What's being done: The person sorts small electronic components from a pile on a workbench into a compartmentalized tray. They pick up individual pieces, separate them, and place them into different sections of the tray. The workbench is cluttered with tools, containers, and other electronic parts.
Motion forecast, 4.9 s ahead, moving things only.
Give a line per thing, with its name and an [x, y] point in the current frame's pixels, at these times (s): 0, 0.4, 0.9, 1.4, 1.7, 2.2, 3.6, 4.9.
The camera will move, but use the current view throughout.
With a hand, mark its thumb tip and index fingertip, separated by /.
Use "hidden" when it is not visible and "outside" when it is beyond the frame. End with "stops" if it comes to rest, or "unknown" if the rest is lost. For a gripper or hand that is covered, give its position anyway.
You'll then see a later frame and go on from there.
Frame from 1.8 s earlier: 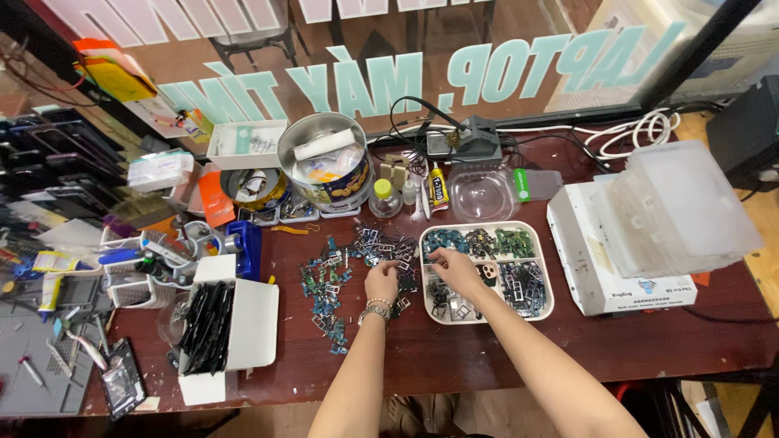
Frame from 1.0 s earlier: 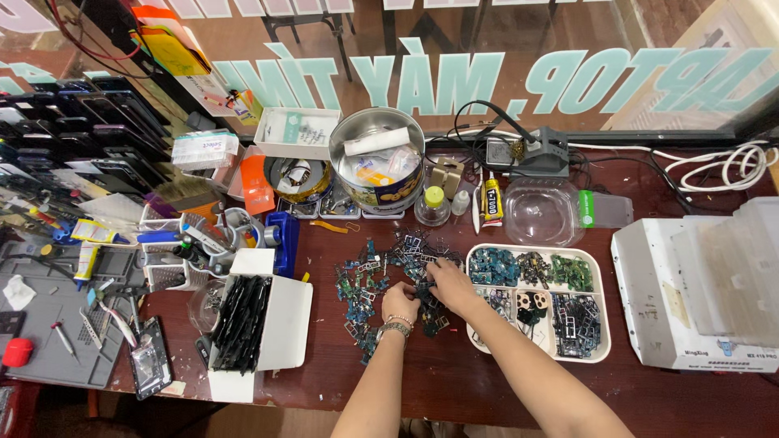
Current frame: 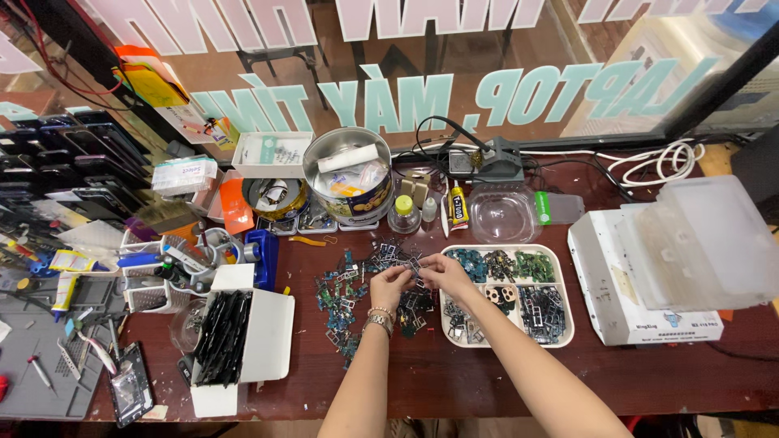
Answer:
small metal SIM tray pieces: [414, 268] [439, 274] [485, 280] [522, 292] [539, 297] [517, 284] hidden hidden
left hand: [409, 271]/[409, 267] [435, 277]/[434, 276] [472, 276]/[476, 280] [515, 296]/[516, 291] [533, 303]/[532, 296] [506, 289]/[508, 285] [390, 300]/[388, 298] [428, 298]/[422, 294]
right hand: [423, 272]/[420, 265] [443, 277]/[444, 275] [495, 283]/[496, 279] [531, 296]/[529, 291] [546, 301]/[545, 296] [528, 286]/[529, 279] [410, 298]/[415, 288] [449, 287]/[450, 291]

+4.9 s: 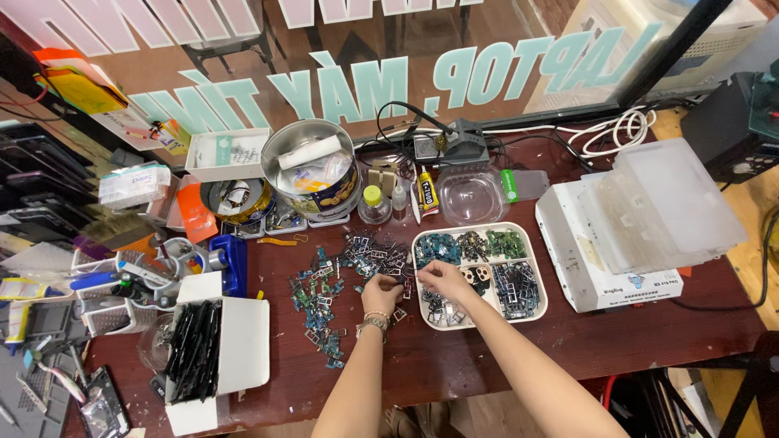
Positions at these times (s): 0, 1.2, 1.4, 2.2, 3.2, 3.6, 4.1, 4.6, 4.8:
small dark phone components: [411, 277] [477, 265] [466, 265] [522, 278] hidden hidden hidden hidden hidden
left hand: [401, 287]/[395, 283] [457, 267]/[452, 265] [458, 267]/[455, 264] [500, 287]/[506, 279] [353, 277]/[351, 276] [350, 276]/[348, 274] [353, 259]/[346, 262] [357, 261]/[351, 262] [363, 265]/[359, 268]
right hand: [420, 274]/[421, 278] [486, 269]/[486, 264] [478, 263]/[472, 259] [531, 280]/[530, 271] [389, 275]/[392, 266] [375, 277]/[372, 261] [386, 254]/[387, 245] [387, 260]/[386, 255] [380, 261]/[378, 257]

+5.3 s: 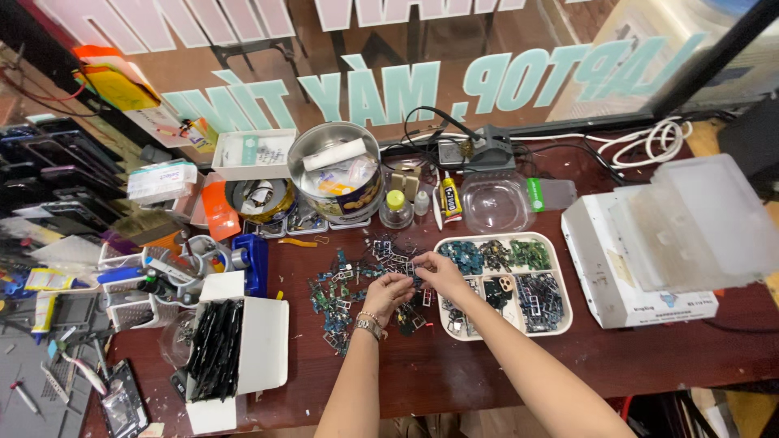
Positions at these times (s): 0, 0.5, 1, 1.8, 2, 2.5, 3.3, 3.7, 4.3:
small silver-framed SIM tray: [411, 268] [501, 284] [529, 289] hidden hidden hidden hidden hidden hidden
left hand: [407, 280]/[406, 279] [488, 287]/[489, 287] [518, 296]/[520, 296] [442, 275]/[438, 261] [435, 274]/[433, 259] [433, 267]/[430, 251] [360, 295]/[360, 291] [363, 291]/[362, 289] [360, 283]/[360, 284]
right hand: [417, 271]/[413, 264] [506, 283]/[505, 278] [534, 290]/[531, 284] [458, 265]/[460, 252] [454, 259]/[457, 246] [446, 256]/[448, 249] [390, 290]/[391, 282] [389, 293]/[395, 284] [381, 282]/[387, 277]

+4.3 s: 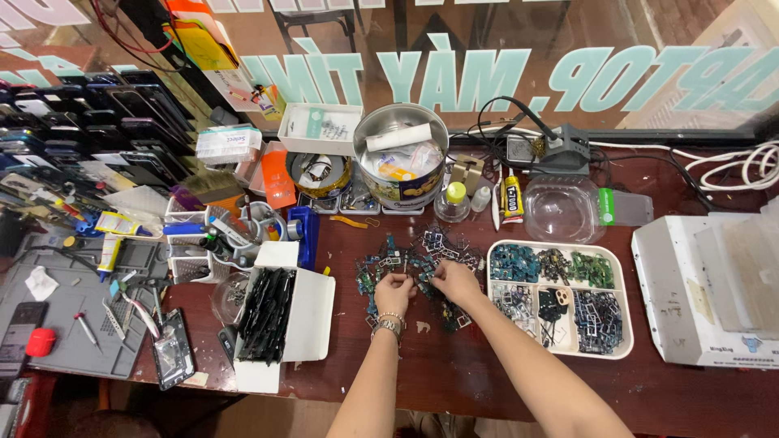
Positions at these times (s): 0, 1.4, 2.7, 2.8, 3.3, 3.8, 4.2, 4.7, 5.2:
small dark metal parts: [426, 279] [533, 282] [585, 289] [568, 287] hidden hidden hidden hidden hidden
left hand: [410, 279]/[409, 279] [515, 280]/[521, 278] [566, 296]/[571, 295] [556, 289]/[561, 289] [446, 282]/[443, 280] [431, 294]/[429, 290] [447, 289]/[441, 286] [447, 285]/[441, 286] [470, 290]/[470, 288]
right hand: [433, 281]/[439, 276] [547, 279]/[545, 274] [602, 293]/[602, 287] [578, 289]/[578, 282] [480, 296]/[480, 288] [464, 300]/[463, 290] [469, 280]/[473, 269] [470, 281]/[471, 276] [478, 279]/[474, 273]

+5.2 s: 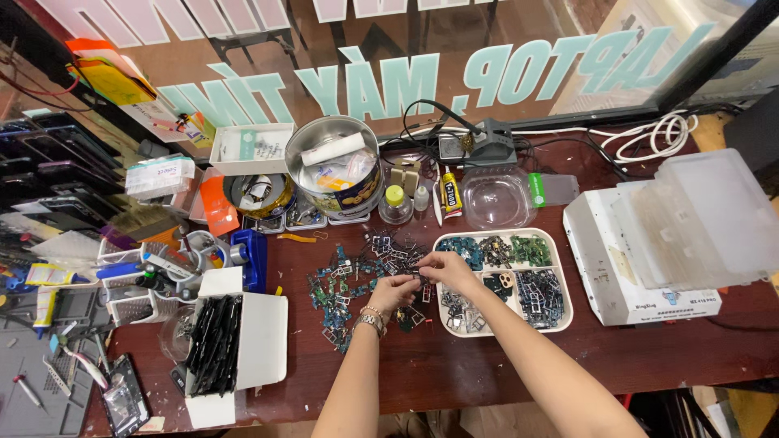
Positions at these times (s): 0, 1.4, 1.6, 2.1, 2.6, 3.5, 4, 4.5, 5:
thin dark phone component: [416, 273] [455, 274] hidden hidden hidden hidden hidden hidden hidden
small black flex component: hidden hidden hidden hidden [418, 278] [451, 267] [512, 284] [555, 293] [554, 283]
left hand: [417, 283]/[418, 282] [447, 280]/[447, 277] [399, 283]/[397, 282] [385, 293]/[384, 292] [404, 296]/[396, 288] [428, 276]/[429, 272] [489, 290]/[490, 285] [512, 289]/[508, 278] [478, 272]/[480, 268]
right hand: [422, 272]/[418, 267] [470, 285]/[471, 276] [434, 295]/[434, 288] [419, 298]/[414, 283] [421, 283]/[424, 275] [447, 274]/[445, 262] [499, 289]/[498, 282] [550, 297]/[554, 289] [553, 287]/[553, 280]

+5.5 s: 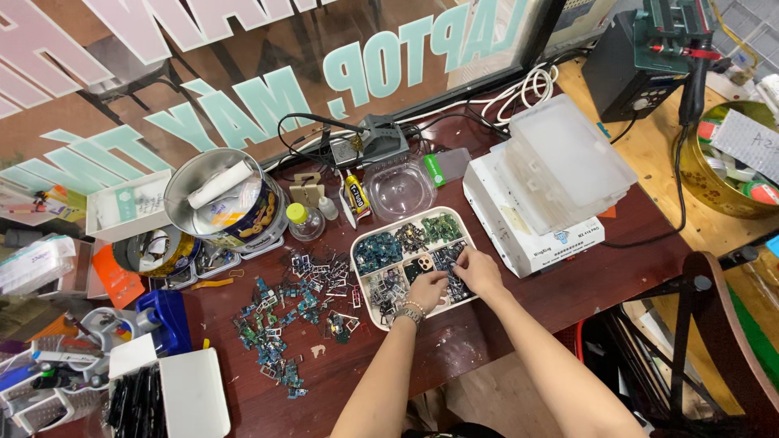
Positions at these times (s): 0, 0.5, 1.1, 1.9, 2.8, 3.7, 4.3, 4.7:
small black flex component: [458, 263] [418, 255] [409, 263] hidden hidden hidden hidden hidden
tiny metal component: hidden hidden hidden hidden [298, 290] [294, 277] [342, 273] [401, 269]
left hand: [447, 280]/[449, 275] [415, 260]/[416, 260] [397, 279]/[405, 270] [326, 292]/[331, 285] [271, 298]/[270, 303] [292, 277]/[294, 272] [344, 282]/[343, 279] [381, 290]/[378, 287]
right hand: [455, 269]/[462, 264] [423, 261]/[422, 252] [422, 260]/[415, 260] [341, 284]/[338, 279] [302, 292]/[301, 286] [299, 281]/[299, 279] [348, 273]/[349, 277] [400, 276]/[407, 279]

